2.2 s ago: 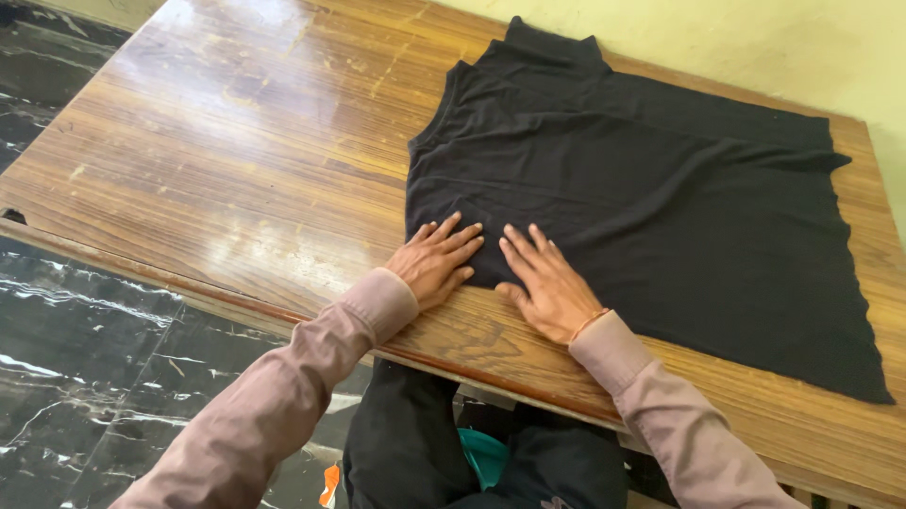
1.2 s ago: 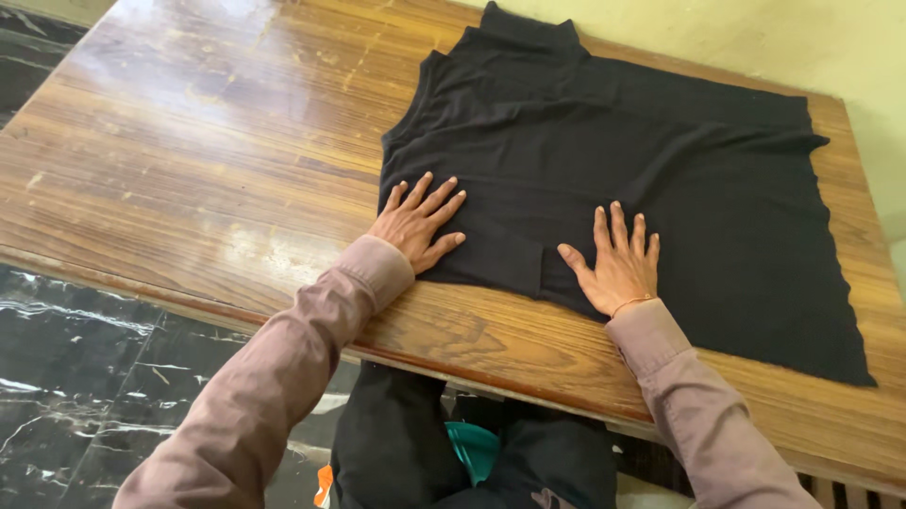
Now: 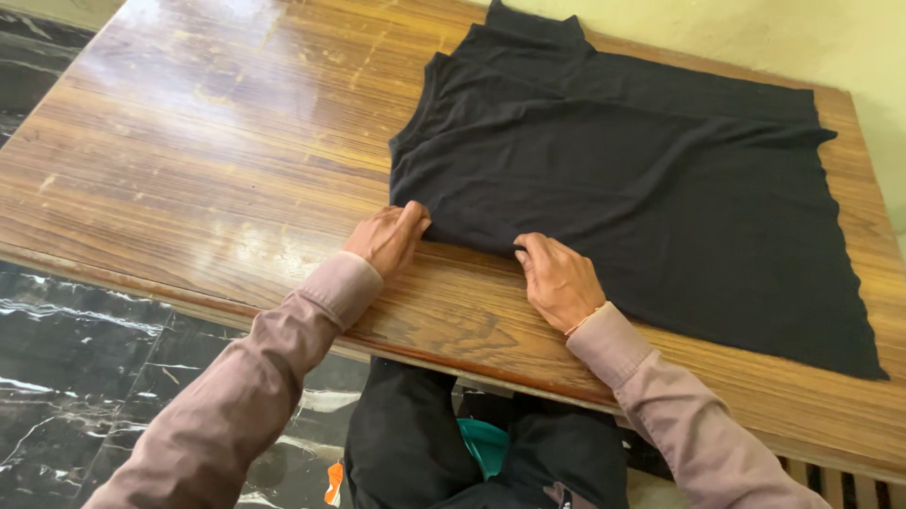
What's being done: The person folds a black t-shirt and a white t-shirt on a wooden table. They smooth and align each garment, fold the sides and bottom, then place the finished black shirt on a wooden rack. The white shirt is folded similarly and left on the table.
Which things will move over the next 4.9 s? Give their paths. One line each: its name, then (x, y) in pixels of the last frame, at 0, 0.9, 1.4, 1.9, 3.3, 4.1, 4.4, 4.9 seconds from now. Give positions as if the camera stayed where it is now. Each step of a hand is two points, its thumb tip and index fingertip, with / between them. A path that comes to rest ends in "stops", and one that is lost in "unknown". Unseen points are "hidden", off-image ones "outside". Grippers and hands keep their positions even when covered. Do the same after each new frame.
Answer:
black t-shirt: (633, 181) (601, 167) (597, 168) (604, 166) (610, 171) (615, 172) (590, 177) (592, 168)
left hand: (423, 222)/(416, 218) (422, 177)/(401, 178) (430, 177)/(414, 169) (566, 237)/(572, 212) (632, 265)/(638, 242) (648, 237)/(625, 228) (636, 219)/(618, 210) (636, 215)/(617, 210)
right hand: (520, 253)/(521, 245) (519, 238)/(529, 218) (544, 232)/(549, 204) (629, 269)/(639, 247) (741, 318)/(758, 303) (852, 297)/(858, 298) (794, 256)/(801, 245) (821, 259)/(844, 246)

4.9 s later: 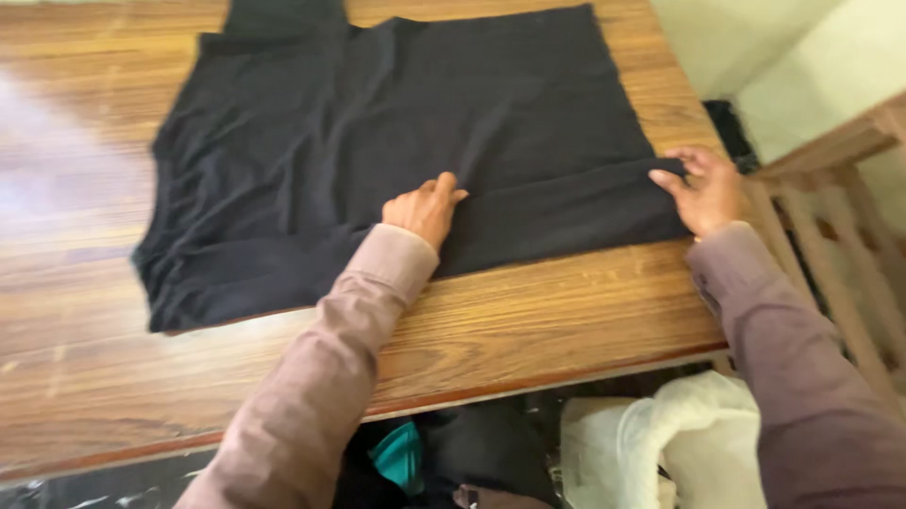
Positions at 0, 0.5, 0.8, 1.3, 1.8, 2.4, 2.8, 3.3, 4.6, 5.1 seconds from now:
black t-shirt: (408, 153) (406, 155) (411, 153) (402, 148) (405, 159) (402, 194) (415, 240) (428, 245) (436, 244) (411, 241)
left hand: (464, 191)/(445, 192) (468, 241)/(467, 207) (462, 247)/(464, 202) (342, 233)/(338, 191) (317, 246)/(294, 202) (316, 288)/(287, 238) (330, 339)/(300, 284) (335, 339)/(305, 284) (310, 191)/(304, 177) (276, 113)/(268, 106)
right hand: (653, 175)/(668, 155) (528, 210)/(529, 176) (478, 243)/(490, 191) (550, 221)/(584, 175) (415, 231)/(421, 177) (422, 267)/(425, 207) (437, 314)/(441, 250) (440, 313)/(446, 250) (355, 202)/(353, 174) (329, 98)/(333, 76)

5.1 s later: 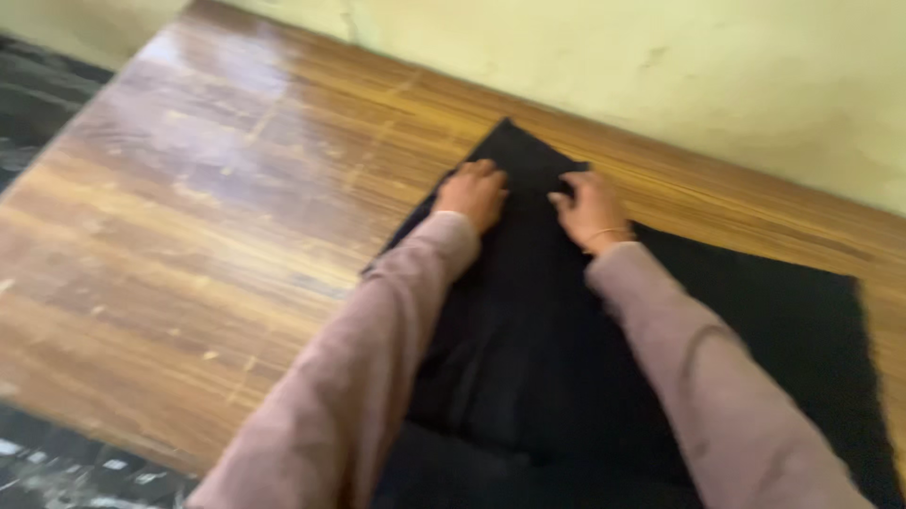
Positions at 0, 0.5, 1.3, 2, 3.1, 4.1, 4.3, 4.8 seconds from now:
black t-shirt: (573, 361) (570, 350) (592, 364) (597, 377) (593, 388) (606, 377) (600, 380) (600, 425)
left hand: (504, 192)/(499, 182) (507, 173)/(503, 152) (513, 154)/(509, 139) (492, 199)/(488, 176) (503, 238)/(490, 195) (477, 206)/(479, 183) (473, 202)/(475, 184) (451, 249)/(466, 244)
right hand: (554, 194)/(566, 177) (545, 200)/(564, 159) (572, 175)/(579, 169) (578, 221)/(565, 206) (513, 241)/(546, 203) (554, 226)/(574, 206) (559, 232)/(575, 215) (568, 311)/(570, 291)

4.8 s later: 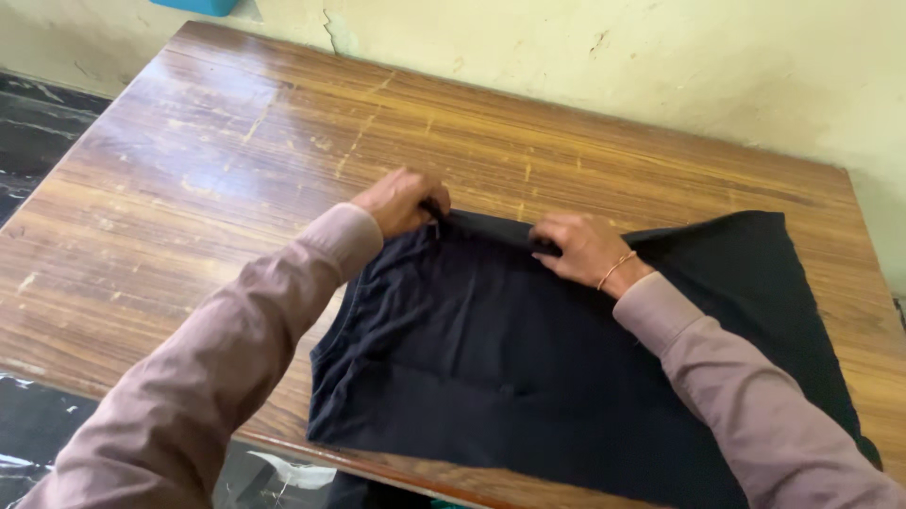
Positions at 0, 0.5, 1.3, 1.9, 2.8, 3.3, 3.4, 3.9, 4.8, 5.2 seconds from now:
black t-shirt: (573, 353) (591, 383) (596, 352) (578, 361) (580, 369) (572, 365) (572, 365) (568, 357) (571, 346) (558, 353)
left hand: (431, 214)/(444, 207) (409, 296)/(430, 288) (475, 268)/(478, 232) (561, 277)/(567, 246) (616, 277)/(625, 237) (601, 284)/(618, 259) (592, 283)/(608, 262) (583, 294)/(612, 280) (611, 295)/(619, 259) (615, 312)/(612, 263)
right hand: (538, 259)/(539, 241) (543, 312)/(528, 293) (488, 277)/(508, 234) (664, 272)/(646, 239) (717, 223)/(710, 218) (785, 277)/(794, 268) (775, 309)/(796, 298) (832, 347)/(808, 328) (636, 290)/(647, 259) (714, 282)/(753, 253)

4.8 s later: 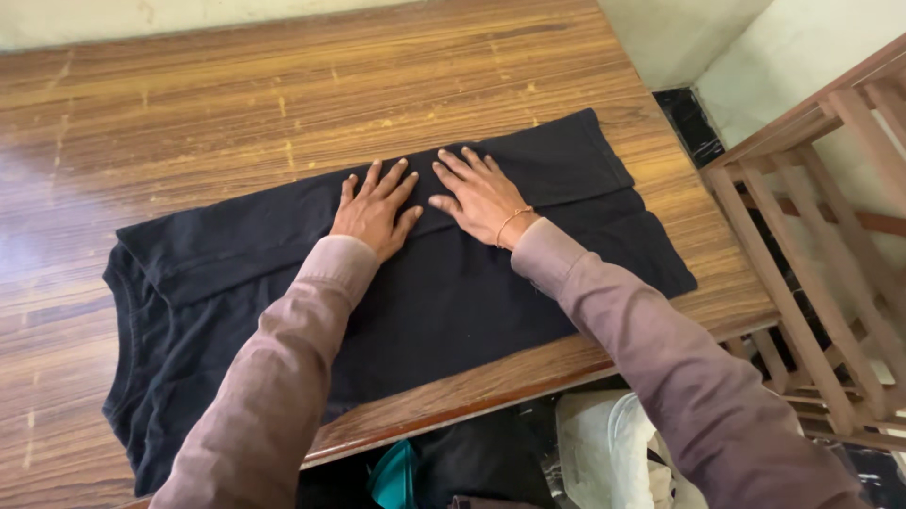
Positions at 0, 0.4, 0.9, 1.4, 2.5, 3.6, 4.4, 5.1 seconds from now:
black t-shirt: (403, 276) (399, 287) (405, 272) (410, 270) (403, 282) (371, 296) (357, 284) (353, 292)
left hand: (419, 211)/(413, 173) (426, 226)/(407, 181) (438, 203)/(426, 162) (450, 206)/(429, 162) (606, 158)/(604, 112) (425, 180)/(442, 158) (488, 196)/(484, 161) (490, 222)/(489, 192)
right hand: (435, 197)/(436, 162) (508, 157)/(533, 116) (447, 186)/(446, 147) (552, 152)/(567, 118) (670, 262)/(699, 253) (487, 310)/(491, 288) (492, 289)/(521, 241) (532, 232)/(553, 204)

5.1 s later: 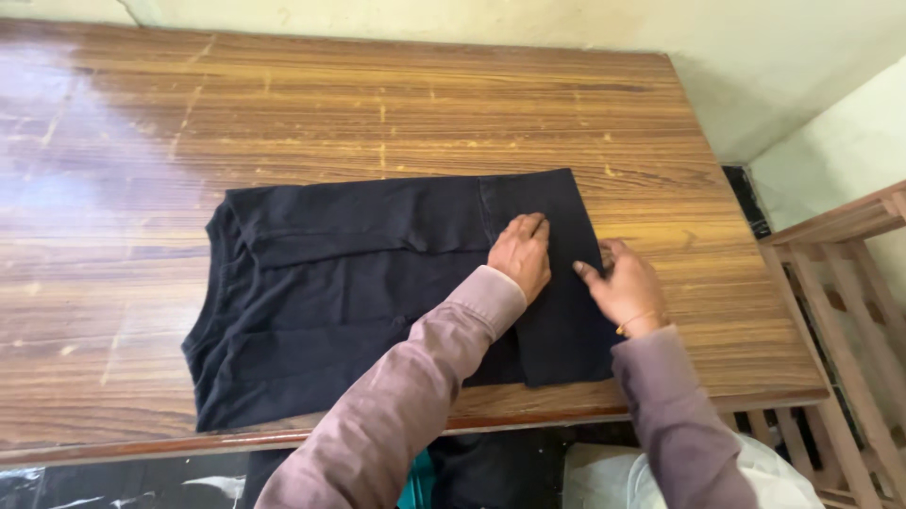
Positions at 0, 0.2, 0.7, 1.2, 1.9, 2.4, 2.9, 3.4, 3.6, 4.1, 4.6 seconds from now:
black t-shirt: (403, 290) (408, 284) (342, 289) (323, 289) (313, 285) (310, 284) (305, 290) (330, 283) (328, 289) (317, 301) (325, 292)
left hand: (543, 248)/(546, 220) (551, 245)/(546, 217) (394, 205)/(433, 178) (221, 224)/(283, 196) (268, 246)/(246, 210) (252, 235)/(246, 200) (312, 332)/(248, 290) (302, 229)/(268, 191) (313, 217)/(282, 185) (364, 216)/(349, 178) (399, 218)/(392, 180)
right hand: (579, 264)/(602, 242) (577, 246)/(586, 228) (426, 219)/(415, 201) (252, 250)/(256, 240) (285, 260)/(282, 227) (290, 298)/(300, 244) (320, 269)/(326, 220) (320, 241)/(356, 191) (321, 272)/(364, 223) (373, 347)/(397, 297) (389, 356)/(428, 306)

